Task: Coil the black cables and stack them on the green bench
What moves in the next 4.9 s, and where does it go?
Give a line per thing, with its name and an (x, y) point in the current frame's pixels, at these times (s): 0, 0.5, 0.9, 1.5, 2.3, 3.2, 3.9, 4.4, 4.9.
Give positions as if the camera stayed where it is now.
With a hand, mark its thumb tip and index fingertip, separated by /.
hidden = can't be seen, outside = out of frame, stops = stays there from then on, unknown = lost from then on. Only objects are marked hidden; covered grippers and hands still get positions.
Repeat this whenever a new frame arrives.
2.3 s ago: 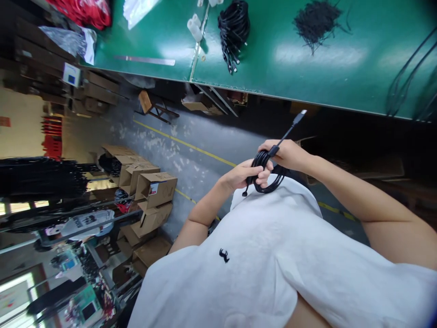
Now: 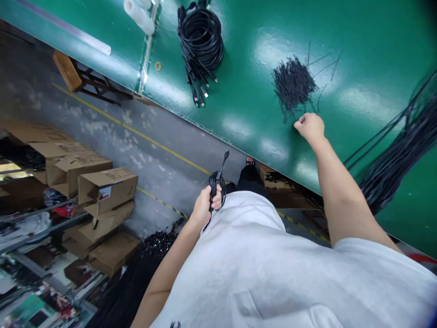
black cable: (217, 190) (248, 171) (248, 183) (233, 185) (220, 194) (249, 149) (230, 171) (246, 158) (252, 162)
black twist tie: (298, 120) (254, 188) hidden hidden hidden hidden hidden hidden hidden
left hand: (215, 183)/(219, 190) (250, 184)/(249, 191) (242, 188)/(242, 178) (238, 183)/(239, 178) (228, 185)/(223, 182) (239, 156)/(235, 148) (238, 157)/(244, 143) (240, 159)/(244, 143) (253, 156)/(253, 158)
right hand: (299, 126)/(298, 126) (257, 189)/(255, 187) (241, 181)/(244, 183) (232, 188)/(229, 191) (218, 188)/(227, 177) (234, 150)/(237, 151) unknown

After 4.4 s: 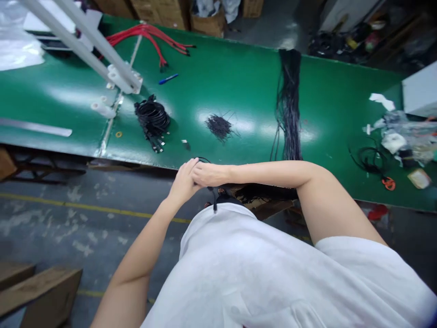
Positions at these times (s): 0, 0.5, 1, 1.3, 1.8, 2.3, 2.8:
black cable: (207, 179) (214, 182) (202, 167) (200, 163) (173, 102) (162, 121) (166, 129)
left hand: (203, 181)/(201, 168) (213, 176)/(214, 179) (213, 179)/(213, 179) (208, 180)/(203, 181) (162, 117)/(170, 119) (155, 127)/(159, 132) (147, 129)/(151, 126)
right hand: (198, 179)/(201, 177) (213, 178)/(213, 179) (210, 178)/(217, 184) (204, 176)/(210, 185) (214, 161)/(217, 170) (166, 134)/(164, 124) (163, 137)/(167, 139)

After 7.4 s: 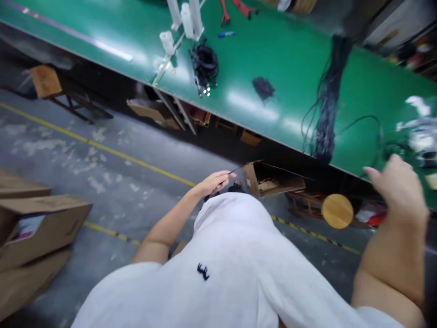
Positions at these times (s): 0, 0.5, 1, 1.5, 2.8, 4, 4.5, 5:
black cable: (263, 162) (218, 148) (229, 181) (190, 166) (217, 169) (212, 161) (205, 157) (245, 172)
left hand: (232, 179)/(235, 179) (184, 154)/(192, 148) (232, 180)/(235, 186) (177, 154)/(187, 149) (230, 169)/(234, 168) (186, 144)/(204, 138) (184, 137)/(190, 140) (249, 173)/(248, 183)
right hand: (334, 162)/(351, 148) (264, 181)/(266, 184) (242, 170)/(243, 173) (258, 172)/(257, 175) (238, 191)/(237, 194) unknown

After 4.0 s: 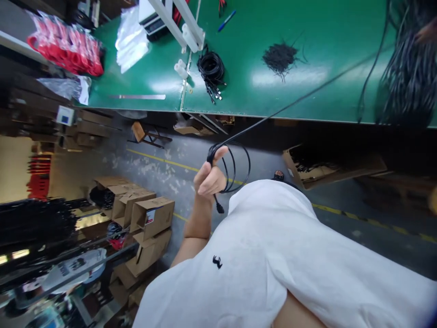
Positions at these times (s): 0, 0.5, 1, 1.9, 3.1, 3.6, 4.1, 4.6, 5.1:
black cable: (227, 166) (220, 164) (259, 171) (253, 173) (261, 184) (229, 172) (261, 182) (257, 198) (241, 170)
left hand: (202, 157)/(216, 147) (200, 151)/(202, 154) (262, 173)/(265, 182) (257, 177)/(261, 180) (243, 177)/(257, 178) (212, 164)/(218, 155) (271, 194)/(277, 198) (263, 212)/(265, 214) (241, 169)/(241, 174)

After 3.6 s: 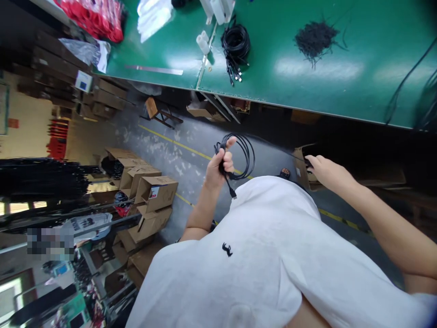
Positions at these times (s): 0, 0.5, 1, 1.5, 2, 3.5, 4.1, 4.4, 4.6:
black cable: (237, 157) (269, 171) (262, 185) (250, 156) (254, 175) (249, 169) (250, 116) (261, 109) (267, 107)
left hand: (222, 145)/(229, 137) (277, 183)/(282, 189) (267, 197)/(268, 201) (251, 154)/(250, 159) (247, 162)/(244, 173) (237, 152)/(240, 166) (241, 115)/(243, 126) (248, 105)/(253, 119) (252, 101)/(257, 113)
right hand: (309, 168)/(305, 159) (285, 173)/(281, 173) (265, 181)/(254, 176) (252, 158)/(257, 162) (256, 160)/(246, 156) (251, 152)/(243, 150) (260, 109)/(261, 122) (273, 98)/(270, 115) (282, 92)/(275, 111)

